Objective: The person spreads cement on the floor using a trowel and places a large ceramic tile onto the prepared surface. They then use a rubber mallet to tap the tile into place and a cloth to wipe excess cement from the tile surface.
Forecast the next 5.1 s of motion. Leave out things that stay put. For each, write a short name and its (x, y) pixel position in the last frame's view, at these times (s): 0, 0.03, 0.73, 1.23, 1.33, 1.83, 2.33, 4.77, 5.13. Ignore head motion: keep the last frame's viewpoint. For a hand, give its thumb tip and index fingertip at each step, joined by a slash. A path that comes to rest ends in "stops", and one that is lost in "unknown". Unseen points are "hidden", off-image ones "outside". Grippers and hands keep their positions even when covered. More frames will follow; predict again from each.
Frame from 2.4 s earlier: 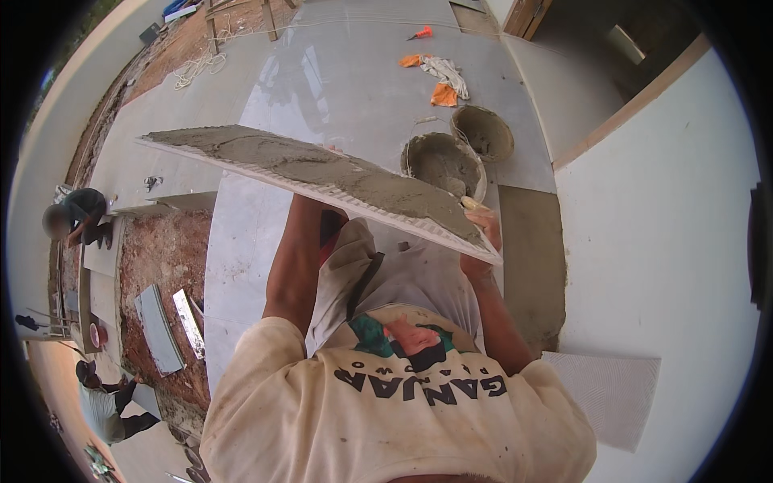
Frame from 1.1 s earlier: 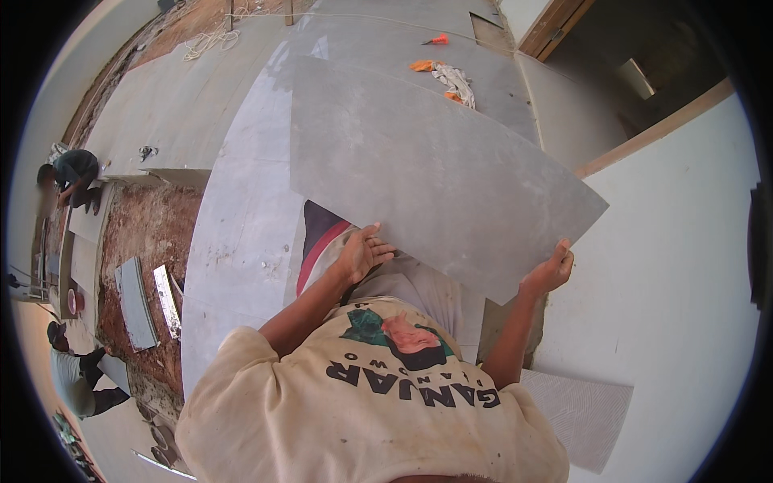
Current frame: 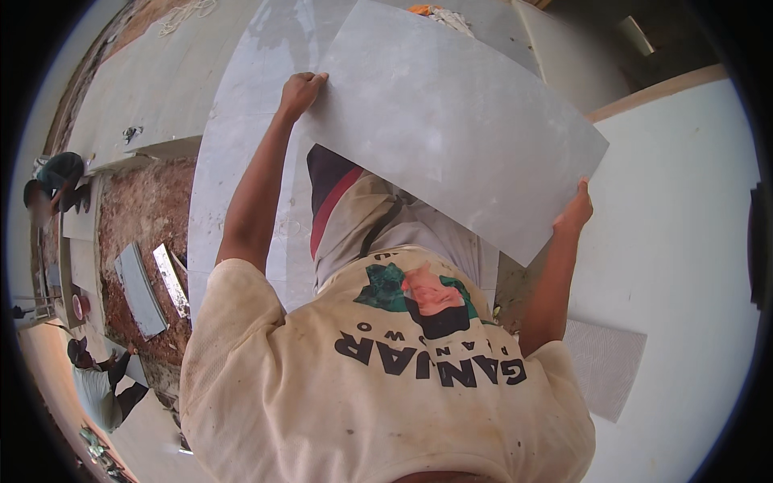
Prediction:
large gray ceramic tile: (453, 127) (452, 126) (498, 154) (548, 142) (558, 134) (558, 102) (518, 63) (567, 117) (569, 172)
left hand: (325, 73)/(319, 80) (327, 70)/(321, 77) (398, 59)/(388, 65) (403, 88)/(394, 105) (399, 99)/(393, 116) (401, 169)/(406, 174) (419, 184)/(419, 193) unknown
right hand: (584, 178)/(575, 179) (585, 177)/(577, 178) (602, 227)/(595, 230) (670, 215)/(660, 218) (686, 199)/(674, 205) (707, 85)/(703, 97) unknown

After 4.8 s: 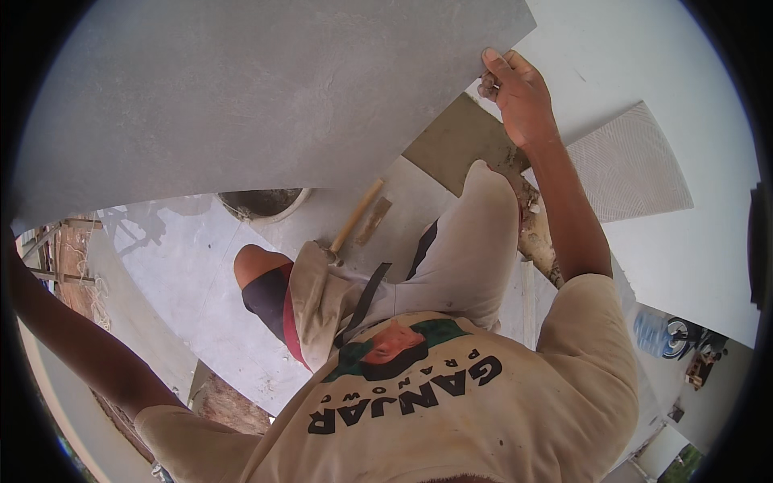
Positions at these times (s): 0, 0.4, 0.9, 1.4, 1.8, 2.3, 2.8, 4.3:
large gray ceramic tile: (272, 85) (372, 78) (435, 96) (433, 115) (421, 110) (421, 106) (417, 106) (414, 110)
right hand: (486, 52)/(489, 67) (522, 69)/(524, 84) (519, 132)/(517, 140) (519, 156)/(517, 159) (513, 154)/(511, 158) stops

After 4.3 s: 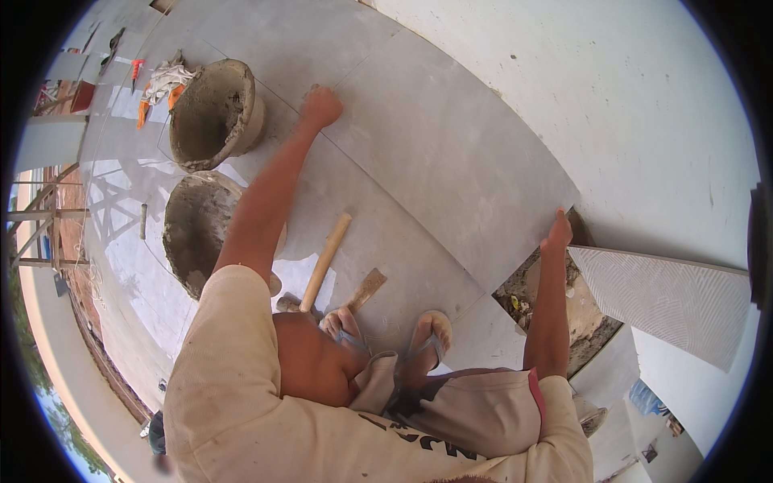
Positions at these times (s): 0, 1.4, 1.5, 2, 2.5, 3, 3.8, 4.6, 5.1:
wooden-handled cement trowel: (273, 284) (273, 284) (273, 284) (273, 284) (273, 284) (238, 275) (189, 270) (537, 282) (527, 286)
left hand: (333, 101)/(330, 98) (336, 116)/(325, 111) (337, 117)/(324, 108) (342, 120)/(327, 106) (392, 223)/(382, 186) (334, 280)/(323, 260) (288, 302)/(276, 288) (334, 276)/(333, 267) (353, 255)/(352, 248)
right hand: (561, 208)/(555, 210) (550, 221)/(548, 225) (545, 224)/(544, 230) (525, 249)/(526, 254) (432, 227)/(436, 215) (258, 309)/(259, 260) (237, 266)/(235, 222) (520, 322)/(528, 302) (503, 310)/(515, 302)

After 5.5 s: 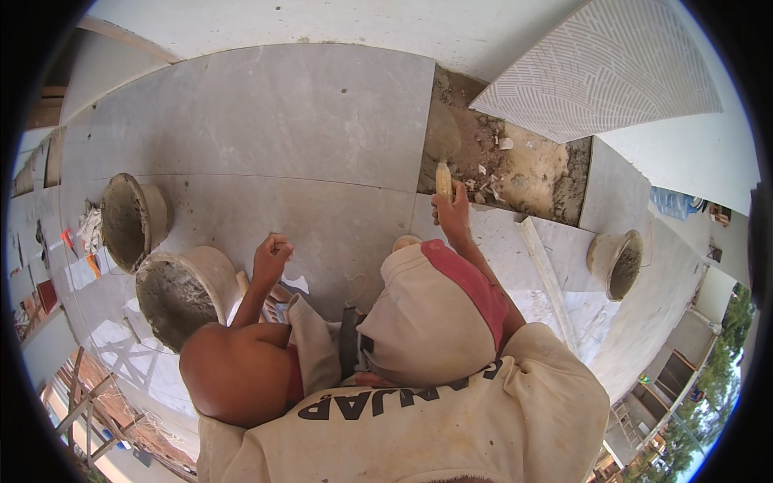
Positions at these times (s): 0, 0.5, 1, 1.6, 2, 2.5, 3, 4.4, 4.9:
large gray ceramic tile: (304, 115) (304, 115) (317, 116) (310, 113) (311, 113) (306, 114) (301, 87) (231, 69) (263, 67)
wooden-handled cement trowel: (442, 162) (450, 159) (458, 156) (460, 153) (456, 152) (507, 150) (245, 68) (166, 204) (164, 205)
left hand: (291, 246)/(288, 241) (289, 214)/(287, 211) (282, 168)/(287, 175) (290, 169)/(291, 172) (295, 168)/(294, 169) (295, 163)/(291, 164) (291, 127)/(279, 129) (268, 120)/(263, 90) (290, 120)/(289, 89)
right hand: (435, 196)/(443, 183) (457, 177)/(450, 181) (470, 171)/(459, 179) (471, 170)/(463, 177) (463, 170)/(458, 175) (512, 180)/(506, 182) (256, 126)/(264, 95) (149, 220)/(147, 204) (146, 219)/(157, 206)

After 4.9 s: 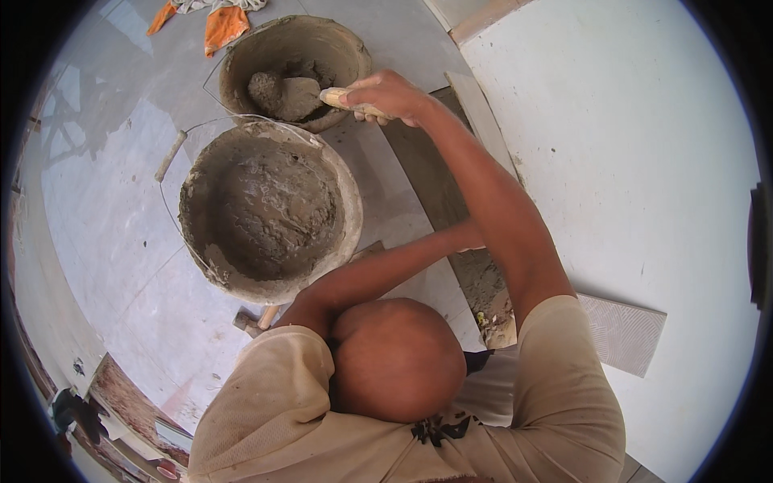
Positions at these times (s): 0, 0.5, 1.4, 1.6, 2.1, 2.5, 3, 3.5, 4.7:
large gray ceramic tile: (489, 139) (483, 116) (524, 191) (525, 187) (520, 188) (522, 188) (518, 184) (518, 179) (523, 194)
wooden-handled cement trowel: (320, 95) (430, 127) (489, 276) (459, 182) (460, 248) (475, 242) (449, 165) (466, 152) (453, 170)
left hand: (520, 232)/(525, 208) (516, 222)/(524, 206) (528, 201)/(523, 201) (529, 203)/(522, 202) (526, 207)/(518, 206) (528, 209)/(519, 208) (523, 208)/(514, 207) stops
right hand: (342, 100)/(344, 101) (477, 172)/(463, 145) (493, 300)/(494, 286) (458, 221)/(470, 214) (464, 272)/(478, 252) (474, 266)/(487, 251) (458, 195)/(471, 180) (471, 177)/(484, 167) (453, 196)/(465, 185)

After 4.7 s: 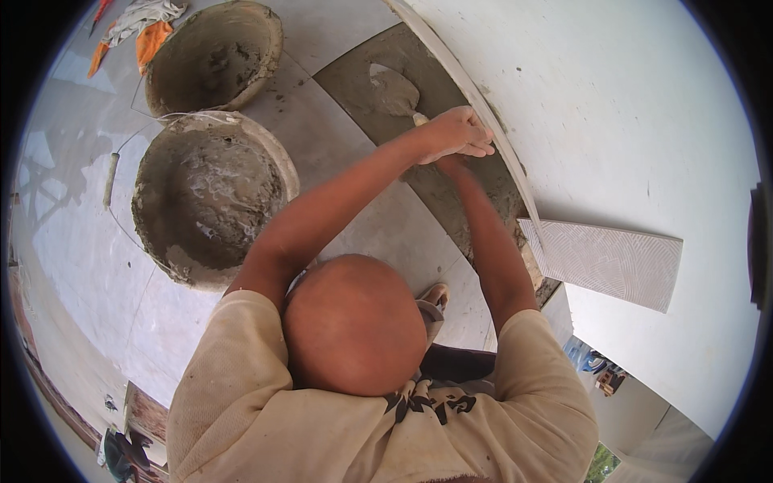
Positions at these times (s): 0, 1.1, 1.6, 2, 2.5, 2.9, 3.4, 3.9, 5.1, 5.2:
large gray ceramic tile: (490, 121) (464, 121) (447, 142) (432, 136) (419, 134) (433, 131) (431, 128) (427, 128) (426, 128) (420, 124)
wooden-handled cement trowel: (413, 112) (343, 133) (257, 70) stops
left hand: (491, 133)/(482, 135) (471, 135)/(459, 136) (429, 143)/(419, 145) (395, 154)/(390, 154) (383, 158)/(377, 156) (400, 157)/(398, 163) (334, 81)/(326, 74) (321, 72)/(309, 65) (305, 66)/(304, 65) (303, 66)/(300, 66)
right hand: (420, 140)/(432, 127) (363, 175)/(371, 147) (291, 167)/(311, 117) (468, 252)/(471, 231) (475, 244)/(476, 242) (477, 235)/(474, 235) (470, 234)/(472, 237) stops

